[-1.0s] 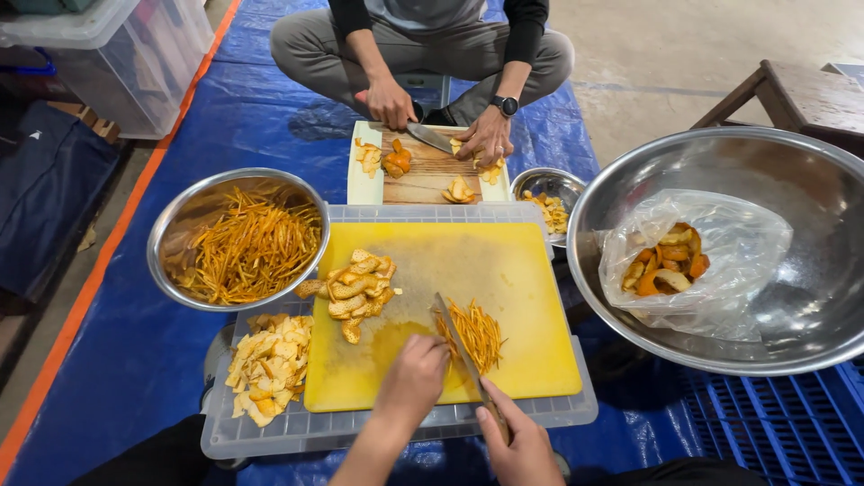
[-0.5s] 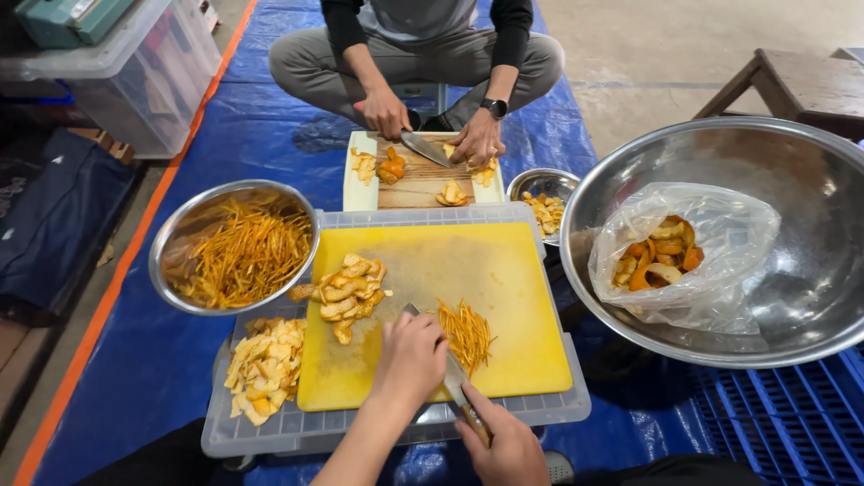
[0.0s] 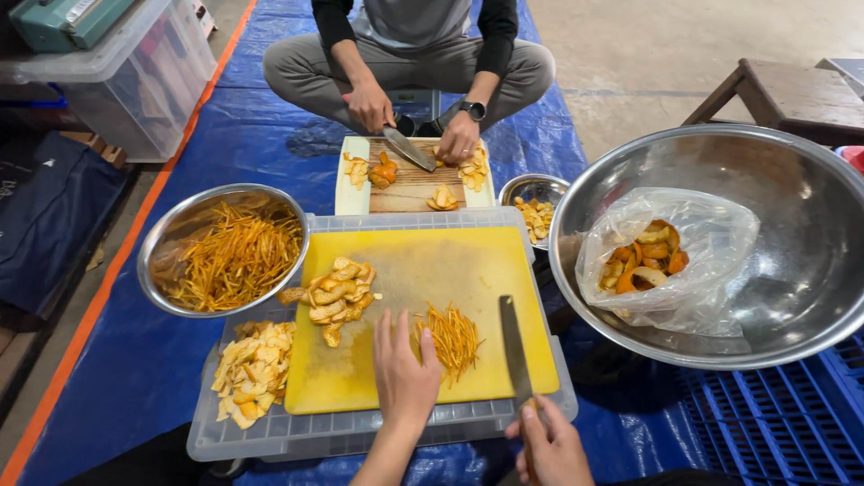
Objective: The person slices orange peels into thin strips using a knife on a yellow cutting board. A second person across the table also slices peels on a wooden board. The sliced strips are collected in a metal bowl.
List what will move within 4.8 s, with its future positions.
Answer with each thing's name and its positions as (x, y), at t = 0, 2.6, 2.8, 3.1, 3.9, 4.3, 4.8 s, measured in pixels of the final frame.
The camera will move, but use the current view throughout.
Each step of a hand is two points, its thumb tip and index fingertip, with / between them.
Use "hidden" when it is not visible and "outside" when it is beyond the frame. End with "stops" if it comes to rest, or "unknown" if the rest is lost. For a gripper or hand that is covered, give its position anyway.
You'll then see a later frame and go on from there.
knife with wooden handle: (518, 374) (481, 428) (472, 414) (461, 417) (423, 327) (537, 328) (530, 333)
left hand: (426, 330)/(406, 309) (431, 363)/(450, 362) (454, 377)/(462, 357) (450, 398)/(456, 358) (256, 271)/(262, 250) (375, 331)/(365, 298) (390, 340)/(395, 336)
right hand: (523, 409)/(518, 394) (482, 471)/(489, 442) (474, 461)/(480, 431) (465, 463)/(471, 432) (448, 390)/(448, 336) (553, 377)/(555, 333) (546, 385)/(547, 336)

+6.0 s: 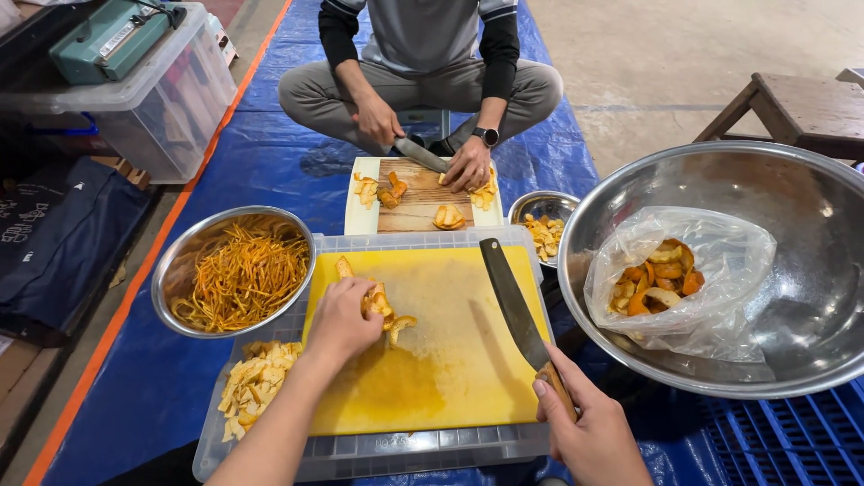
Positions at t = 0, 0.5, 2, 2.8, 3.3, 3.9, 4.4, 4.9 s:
knife with wooden handle: (524, 331) (521, 327) (482, 347) (489, 343) (465, 348) (474, 357) (465, 409) (467, 421)
left hand: (371, 311)/(373, 283) (366, 296)/(378, 299) (435, 380)/(424, 364) (431, 380)/(437, 374) (434, 400)/(430, 384) (446, 403)/(446, 385) stops
right hand: (542, 386)/(544, 340) (537, 384)/(541, 337) (463, 397)/(486, 361) (469, 390)/(492, 358) (447, 392)/(470, 364) (476, 402)/(481, 390) (471, 458)/(480, 445) (469, 479)/(489, 468)

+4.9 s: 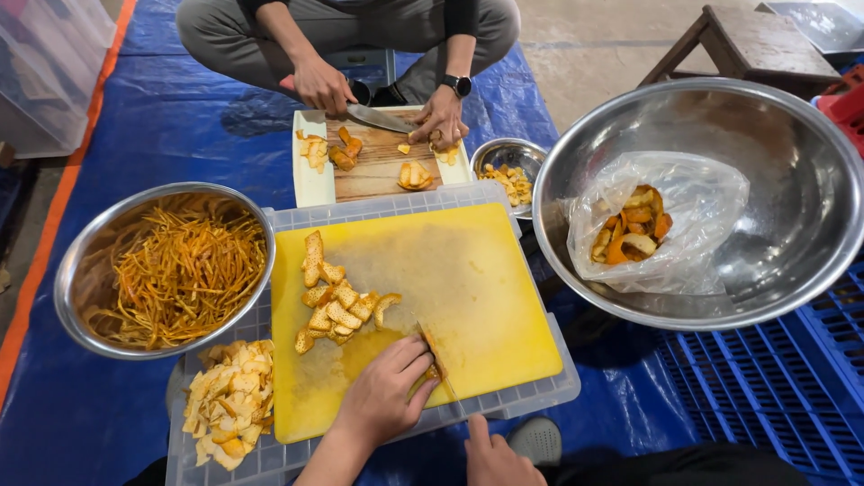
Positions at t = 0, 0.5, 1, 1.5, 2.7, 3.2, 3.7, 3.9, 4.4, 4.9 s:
knife with wooden handle: (451, 387) (441, 381) (440, 381) (440, 383) (437, 366) (436, 367) (453, 365) (442, 360) (450, 375) (451, 368)
right hand: (460, 444)/(477, 428) (456, 438)/(464, 445) (455, 438)/(463, 444) (467, 447)/(465, 441) (451, 412)/(458, 424) (461, 432)/(461, 415) (463, 402)/(467, 418) (456, 406)/(460, 412) (473, 421)/(476, 415) (461, 409)/(461, 410)

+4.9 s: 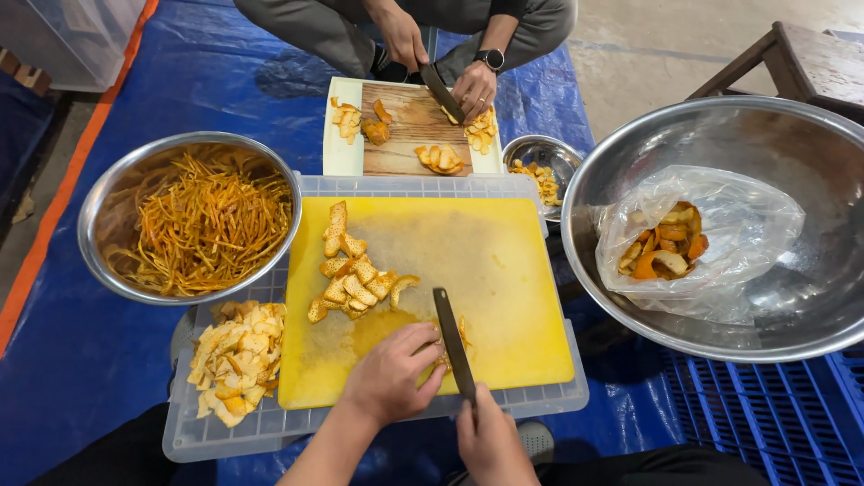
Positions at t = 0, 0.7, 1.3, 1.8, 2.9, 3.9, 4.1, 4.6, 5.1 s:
knife with wooden handle: (459, 362) (454, 357) (444, 347) (466, 371) (448, 353) (453, 360) (454, 371) (443, 349) (459, 371)
right hand: (465, 405)/(464, 406) (466, 406)/(472, 410) (461, 406)/(465, 386) (477, 411)/(465, 407) (462, 410)/(469, 391) (466, 413)/(472, 408) (472, 424)/(478, 437) (465, 412)/(465, 384) (469, 418)/(459, 402)

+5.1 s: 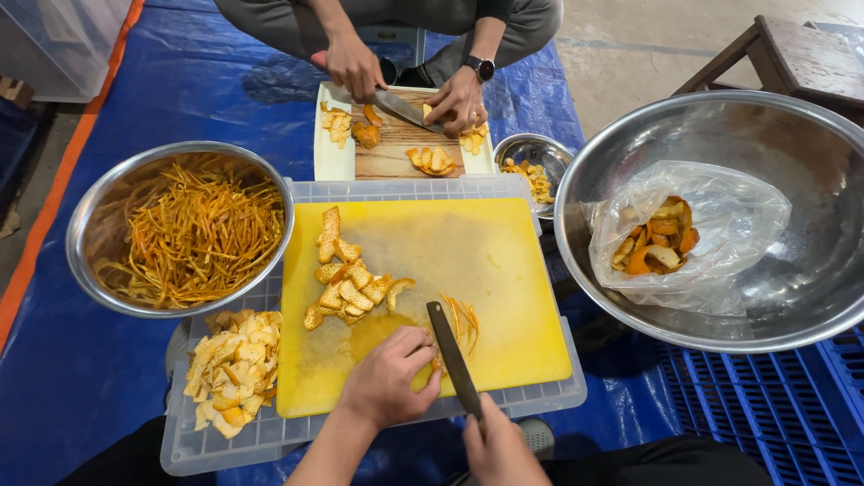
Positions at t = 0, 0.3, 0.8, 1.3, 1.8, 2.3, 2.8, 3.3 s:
knife with wooden handle: (458, 371) (452, 358) (450, 370) (441, 356) (453, 366) (444, 361) (446, 370) (433, 344)
left hand: (438, 369)/(436, 355) (440, 368)/(437, 355) (439, 368)/(437, 356) (440, 369)/(436, 361) (438, 368)/(435, 358) (438, 366)/(437, 360) (438, 370)/(430, 367) (435, 370)/(425, 369)
right hand: (469, 418)/(458, 402) (463, 408)/(471, 411) (470, 420)/(475, 433) (463, 415)/(464, 394) (465, 414)/(461, 407) (460, 413)/(468, 414) (472, 435)/(471, 420) (451, 402)/(449, 387)

